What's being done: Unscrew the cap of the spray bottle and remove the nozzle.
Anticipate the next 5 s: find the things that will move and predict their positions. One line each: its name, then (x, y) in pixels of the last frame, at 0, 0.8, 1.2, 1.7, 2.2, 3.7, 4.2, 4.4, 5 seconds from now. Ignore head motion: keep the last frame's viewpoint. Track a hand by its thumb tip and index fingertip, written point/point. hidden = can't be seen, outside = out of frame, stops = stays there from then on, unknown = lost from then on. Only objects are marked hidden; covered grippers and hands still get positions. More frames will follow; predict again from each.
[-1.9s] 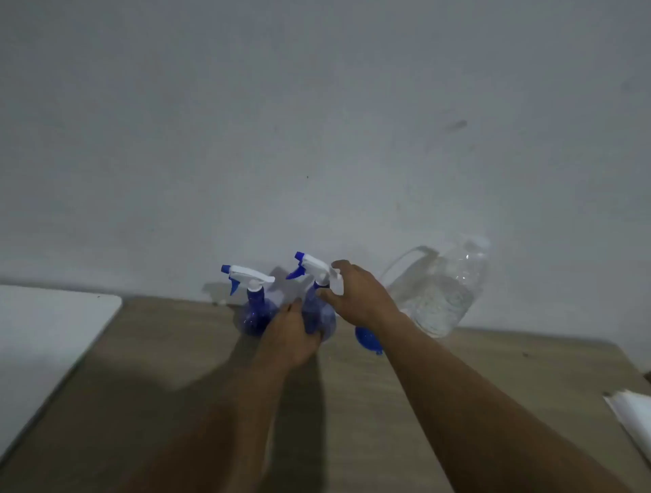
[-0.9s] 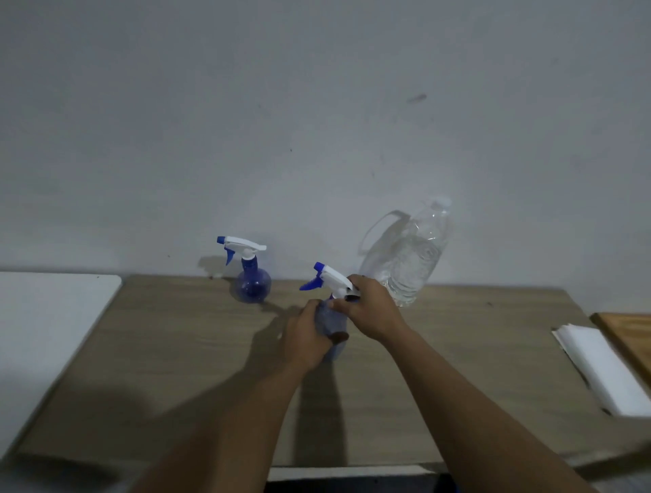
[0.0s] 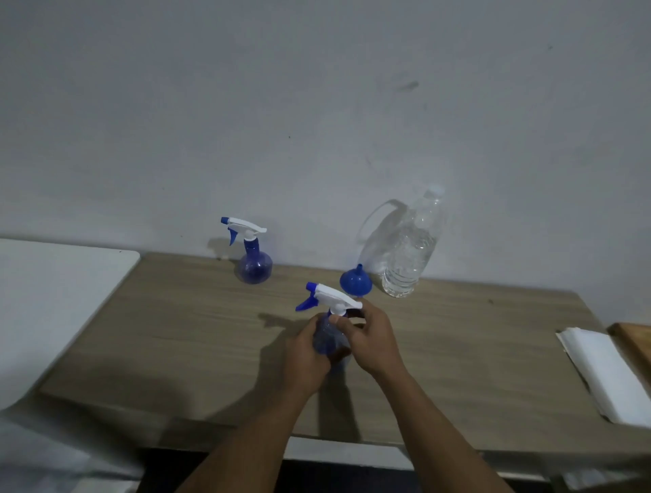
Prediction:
white and blue spray nozzle with tube: (333, 299) (339, 307) (336, 306) (336, 303) (332, 303) (341, 280) (385, 220) (423, 210) (383, 312)
left hand: (336, 338)/(330, 324) (331, 342)/(327, 329) (334, 344)/(328, 327) (326, 343)/(327, 328) (333, 350)/(327, 325) (348, 352)/(326, 330) stops
right hand: (334, 318)/(336, 309) (337, 323)/(335, 306) (335, 320)/(337, 309) (334, 321)/(332, 302) (330, 317)/(334, 301) (340, 295)/(348, 271) (380, 237)/(400, 212) (411, 228)/(432, 209) (387, 323)/(396, 316)

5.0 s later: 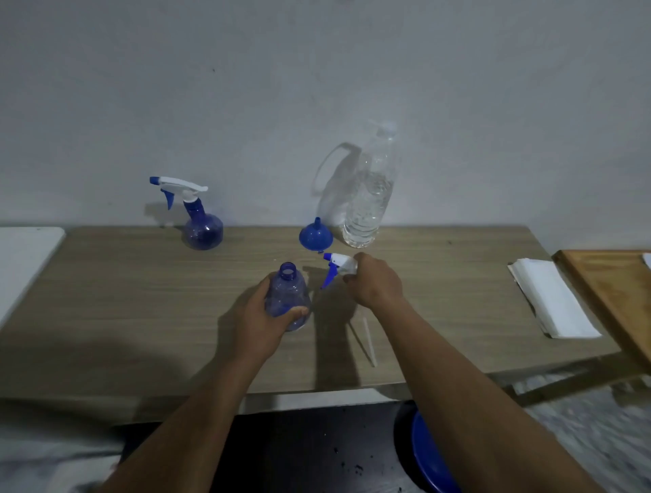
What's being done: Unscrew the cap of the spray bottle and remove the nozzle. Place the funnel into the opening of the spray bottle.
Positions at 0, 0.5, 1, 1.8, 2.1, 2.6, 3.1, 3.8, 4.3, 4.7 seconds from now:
white and blue spray nozzle with tube: (343, 264) (333, 286) (334, 286) (329, 290) stops
blue plastic funnel: (316, 236) (316, 236) (316, 236) (313, 235) (308, 237) (312, 239) (309, 218) (279, 234) (279, 251) (285, 252)
left hand: (305, 313)/(286, 280) (304, 308)/(282, 276) (305, 309)/(285, 277) (299, 304)/(277, 271) stops
right hand: (347, 275)/(356, 267) (341, 291)/(345, 287) (336, 290)/(345, 283) (308, 250)/(326, 231) (305, 250)/(321, 232) (305, 250)/(320, 224) (295, 224)/(308, 194) (276, 252)/(295, 203) (278, 279)/(292, 231) (270, 279)/(296, 227)

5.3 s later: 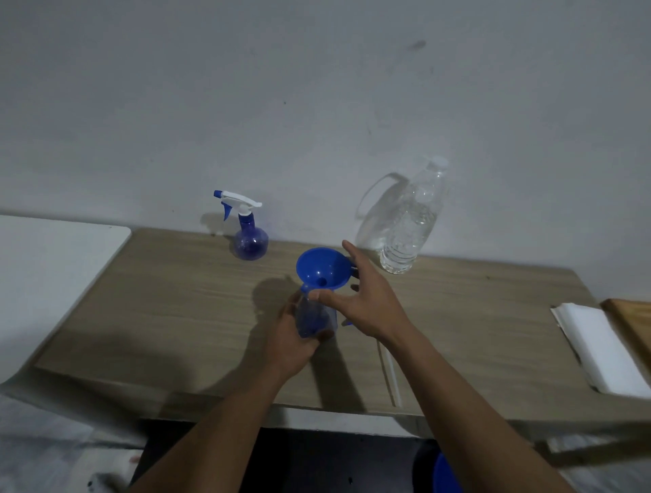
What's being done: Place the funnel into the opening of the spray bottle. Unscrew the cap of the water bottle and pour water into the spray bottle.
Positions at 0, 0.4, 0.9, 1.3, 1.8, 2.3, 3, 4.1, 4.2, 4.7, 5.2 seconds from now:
large clear plastic water bottle: (415, 219) (415, 219) (415, 219) (422, 208) (428, 222) (457, 251) (467, 298) (454, 292) stops
small white bottle cap: (438, 163) (438, 163) (438, 163) (436, 164) (442, 173) (482, 196) (512, 243) (502, 236) (505, 237) (504, 234) (510, 289)
left hand: (329, 329)/(309, 295) (339, 361)/(323, 349) (425, 279)/(397, 257) (437, 245)/(395, 221) (439, 246)/(408, 224) (471, 282)/(435, 242) (487, 328)/(439, 276) (486, 321)/(441, 273) (487, 323)/(442, 274) (485, 323)/(440, 273) (480, 325)/(443, 272)
right hand: (311, 292)/(344, 240) (369, 262)/(391, 238) (439, 204)/(468, 178) (427, 190)/(449, 164) (439, 198)/(451, 176) (473, 223)/(483, 199) (492, 240)/(499, 238) (488, 238)/(497, 234) (489, 238)/(497, 238) (496, 238)/(489, 225) (505, 296)/(506, 282)

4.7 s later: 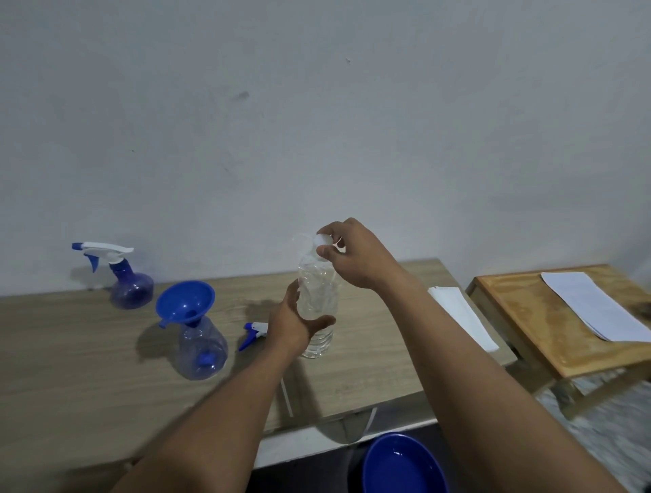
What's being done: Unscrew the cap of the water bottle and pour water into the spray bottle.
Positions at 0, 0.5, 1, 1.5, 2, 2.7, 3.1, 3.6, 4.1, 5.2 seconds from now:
large clear plastic water bottle: (317, 296) (318, 295) (320, 293) (322, 296) (316, 298) (314, 294) (293, 275) (277, 309) (291, 317) (291, 315)
small white bottle cap: (323, 241) (355, 284) (348, 354) (344, 358) stops
left hand: (340, 318)/(305, 282) (338, 320)/(306, 282) (335, 324)/(313, 289) (303, 336)/(288, 308) (226, 328)/(154, 334) (212, 309)/(159, 287) (210, 309)/(165, 284) (209, 308)/(168, 283) stops
right hand: (321, 245)/(319, 235) (354, 291)/(358, 279) (346, 359)/(346, 359) (318, 313)/(342, 268) (297, 301)/(332, 275) (301, 281)/(331, 252) (279, 261)/(304, 205) (242, 293)/(207, 232) (251, 302)/(204, 257) (251, 302)/(205, 258)

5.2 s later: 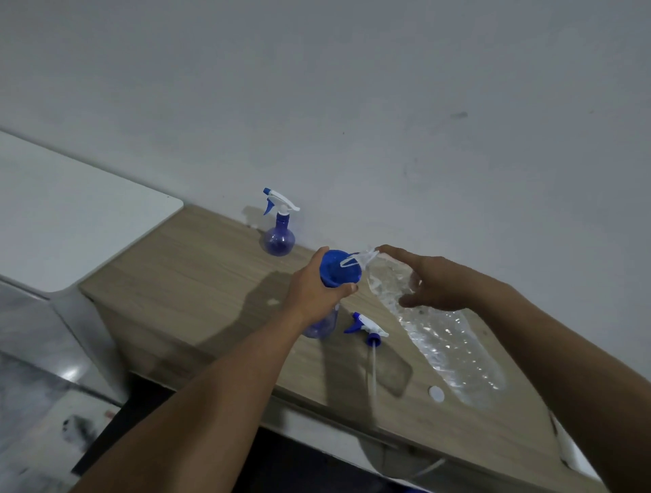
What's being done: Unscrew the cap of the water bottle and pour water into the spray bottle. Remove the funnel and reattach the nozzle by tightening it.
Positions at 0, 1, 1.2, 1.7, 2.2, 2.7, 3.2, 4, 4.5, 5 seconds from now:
translucent blue tapered spray bottle body: (322, 317) (322, 317) (322, 317) (322, 317) (322, 317) (324, 309) (324, 307) stops
blue plastic funnel: (340, 269) (346, 269) (346, 269) (346, 271) (344, 269) (338, 260) (347, 245) (361, 257) (352, 273) (350, 281)
large clear plastic water bottle: (435, 328) (438, 308) (443, 310) (447, 314) (454, 310) stops
left hand: (356, 287)/(334, 252) (358, 284)/(334, 250) (358, 284)/(334, 250) (357, 286)/(336, 252) (360, 292)/(322, 242) (326, 317)/(323, 303) (330, 313)/(325, 295) (334, 312)/(323, 286) stops
right hand: (399, 298)/(377, 243) (437, 294)/(476, 260) (443, 300)/(487, 269) (441, 296)/(508, 269) (422, 238)/(462, 206) (325, 277)/(341, 241) (330, 270)/(341, 234) (350, 274)/(366, 260) (343, 296)/(356, 275) (360, 317)/(363, 312)

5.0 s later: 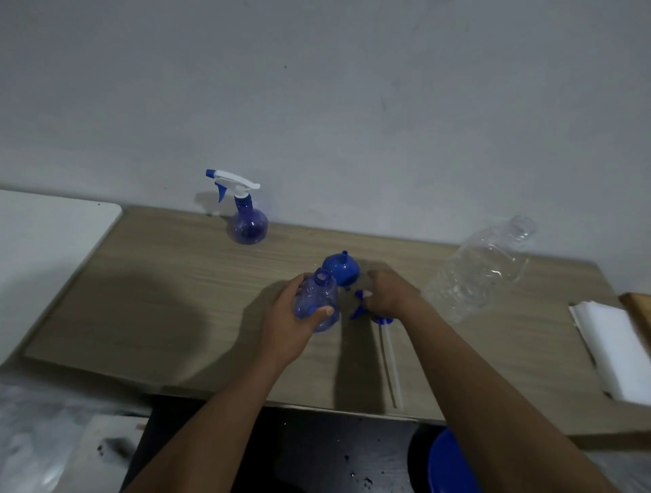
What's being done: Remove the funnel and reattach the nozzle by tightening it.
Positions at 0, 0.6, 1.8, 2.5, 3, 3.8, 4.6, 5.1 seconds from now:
white and blue spray nozzle with tube: (371, 303) (377, 288) (338, 229) (318, 256) (324, 258) (332, 262) stops
left hand: (330, 310)/(313, 278) (328, 313)/(314, 281) (331, 313)/(325, 291) (328, 308)/(324, 286) (326, 317)/(326, 288) (330, 313)/(320, 282) (323, 315)/(320, 290) (321, 324)/(320, 285)
right hand: (364, 299)/(366, 289) (375, 311)/(382, 287) (326, 260)/(345, 218) (323, 284)/(326, 259) (324, 289)/(325, 281) (319, 281)/(326, 274) (321, 286)/(325, 274) (314, 282)/(330, 276)

